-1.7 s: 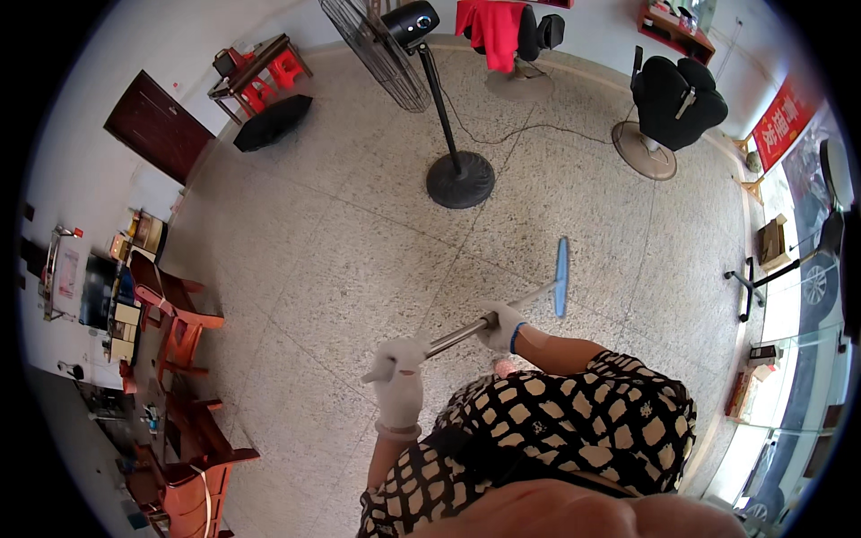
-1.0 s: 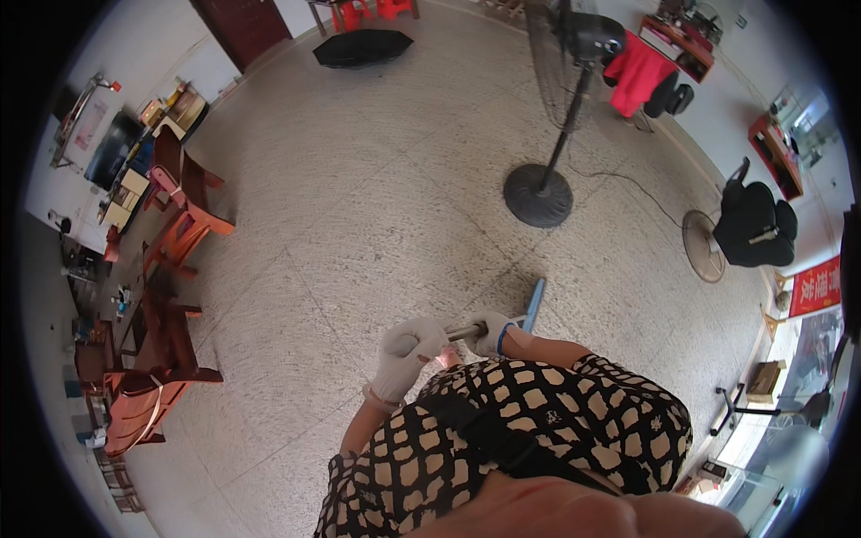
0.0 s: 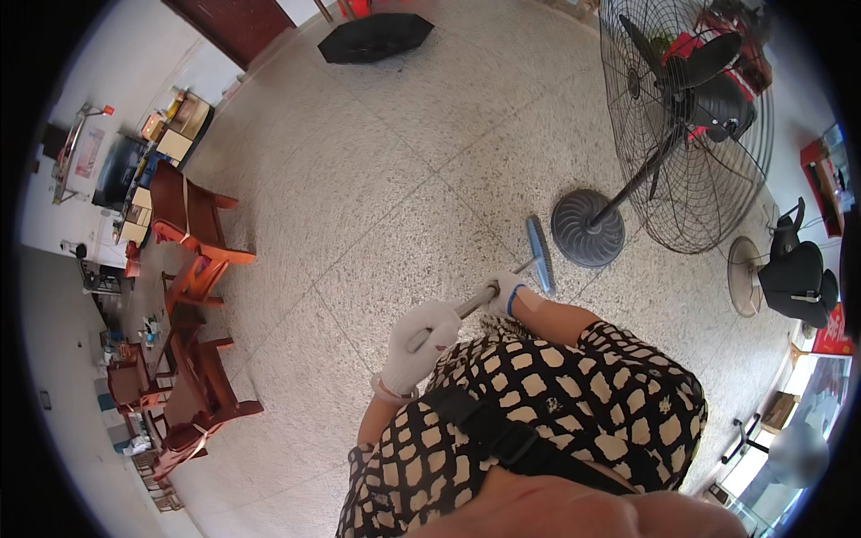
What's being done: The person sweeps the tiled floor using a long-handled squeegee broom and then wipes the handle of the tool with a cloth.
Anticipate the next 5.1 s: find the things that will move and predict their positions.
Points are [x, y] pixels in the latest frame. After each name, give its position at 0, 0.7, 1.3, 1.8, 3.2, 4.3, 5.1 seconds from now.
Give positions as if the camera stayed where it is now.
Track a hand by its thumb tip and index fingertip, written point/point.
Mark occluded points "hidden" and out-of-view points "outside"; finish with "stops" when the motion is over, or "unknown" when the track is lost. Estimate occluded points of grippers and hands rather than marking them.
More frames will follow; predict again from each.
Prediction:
long-handled squeegee broom with blue head: [540, 254] [516, 77] [558, 68] outside [647, 11] [693, 29] [726, 61]
left hand: [449, 333]/[450, 335] [432, 116]/[427, 109] [476, 31]/[476, 31] outside outside/[604, 0] outside [682, 17]/[680, 19]
right hand: [485, 277]/[499, 283] [479, 126]/[486, 133] [513, 91]/[521, 94] [514, 31]/[517, 33] [611, 16]/[610, 16] [656, 24]/[656, 22] [691, 51]/[689, 50]

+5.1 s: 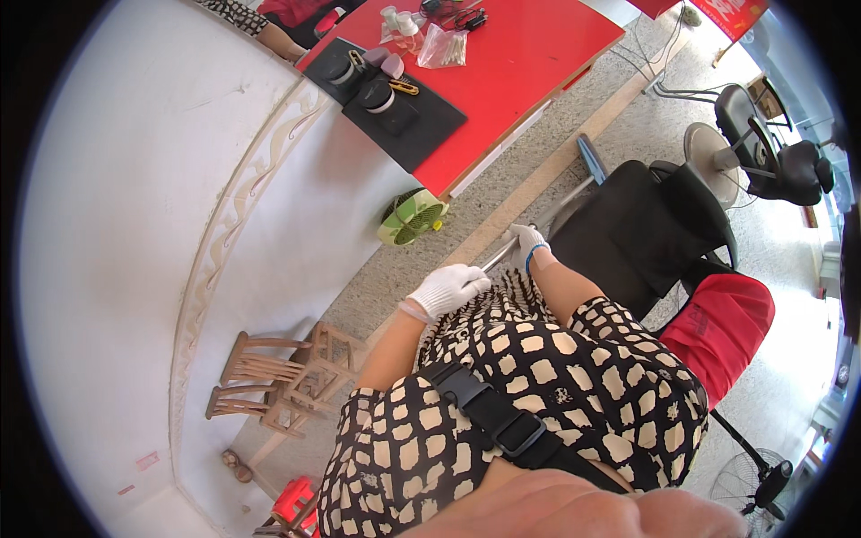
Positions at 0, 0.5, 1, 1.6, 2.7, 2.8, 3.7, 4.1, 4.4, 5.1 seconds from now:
long-handled squeegee broom with blue head: [593, 165] [601, 180] [618, 147] [572, 171] [521, 225] [527, 219] [589, 136] [573, 191] [509, 300] [404, 422]
left hand: [482, 286]/[480, 284] [463, 260]/[462, 255] [517, 265]/[510, 250] [441, 319]/[438, 309] [404, 403]/[400, 395] [407, 390]/[403, 381] [492, 283]/[494, 270] [477, 358]/[480, 342] [442, 443]/[435, 431] [398, 516]/[388, 513]
right hand: [512, 227]/[511, 232] [500, 213]/[496, 214] [544, 196]/[544, 197] [500, 217]/[510, 221] [460, 308]/[459, 303] [467, 293]/[467, 289] [509, 208]/[506, 213] [501, 230]/[502, 237] [481, 281]/[485, 286] [430, 384]/[433, 383]

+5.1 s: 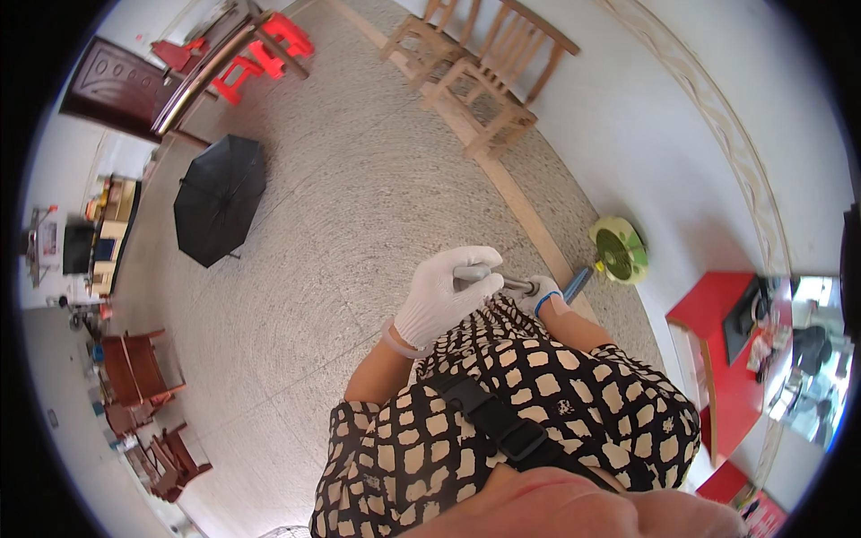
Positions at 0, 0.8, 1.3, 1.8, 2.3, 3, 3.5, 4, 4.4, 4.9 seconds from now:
long-handled squeegee broom with blue head: [576, 286] [345, 212] [303, 259] [218, 282] [188, 318] [182, 337] [155, 364] [139, 370] [150, 353] [152, 389]
left hand: [491, 281]/[493, 261] [291, 303]/[281, 297] [246, 334]/[250, 332] [188, 354]/[187, 350] [177, 367]/[176, 367] [153, 387]/[157, 391] [142, 394]/[143, 395] [130, 391]/[132, 395] [143, 386]/[145, 387] [150, 424]/[152, 426]
right hand: [530, 279]/[530, 283] [368, 233]/[371, 235] [338, 265]/[340, 267] [263, 293]/[260, 292] [226, 323]/[225, 322] [223, 329]/[224, 332] [184, 360]/[182, 359] [163, 362]/[162, 361] [177, 351]/[174, 348] [180, 388]/[179, 388]

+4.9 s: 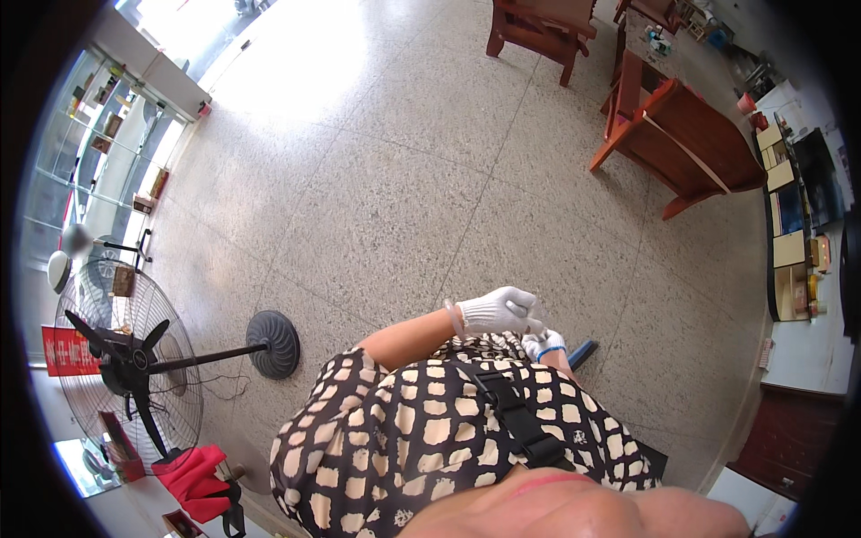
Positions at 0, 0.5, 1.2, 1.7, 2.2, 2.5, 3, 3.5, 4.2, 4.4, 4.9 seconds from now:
long-handled squeegee broom with blue head: [580, 356] [545, 156] [526, 57] [490, 78] [388, 20] outside [437, 18] [377, 3] outside outside outside
left hand: [535, 328]/[526, 327] [499, 157]/[494, 149] [487, 50]/[474, 44] [421, 43]/[412, 44] [379, 16]/[371, 10] outside outside/[374, 0] outside outside outside outside
right hand: [538, 330]/[539, 332] [494, 174]/[499, 178] [488, 94]/[489, 99] [452, 118]/[452, 117] [382, 50]/[383, 52] [389, 31]/[390, 33] [418, 57]/[416, 57] [362, 37]/[362, 36] [336, 3]/[337, 3] outside [335, 16]/[334, 13]

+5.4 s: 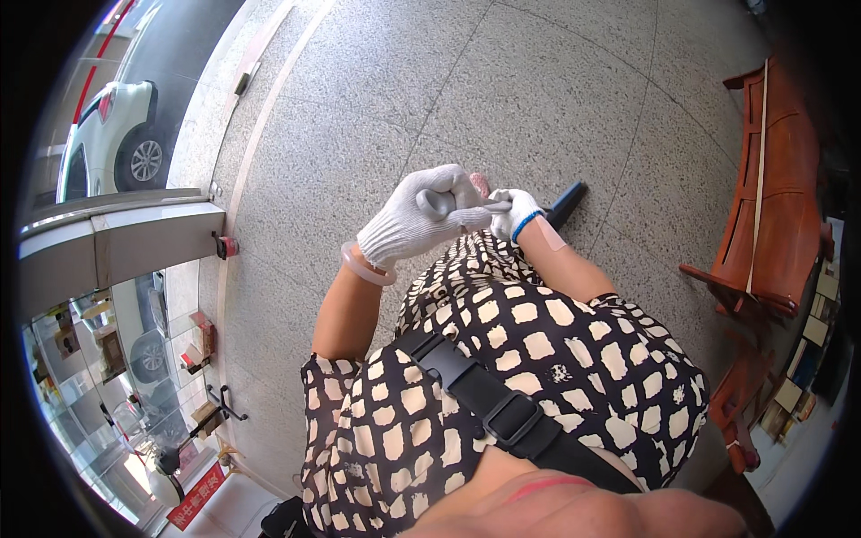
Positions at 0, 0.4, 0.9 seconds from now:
long-handled squeegee broom with blue head: [562, 208] [483, 27] outside
left hand: [493, 222]/[467, 216] [455, 61]/[430, 47] outside
right hand: [502, 192]/[509, 193] [445, 66]/[452, 69] [416, 40]/[417, 44]

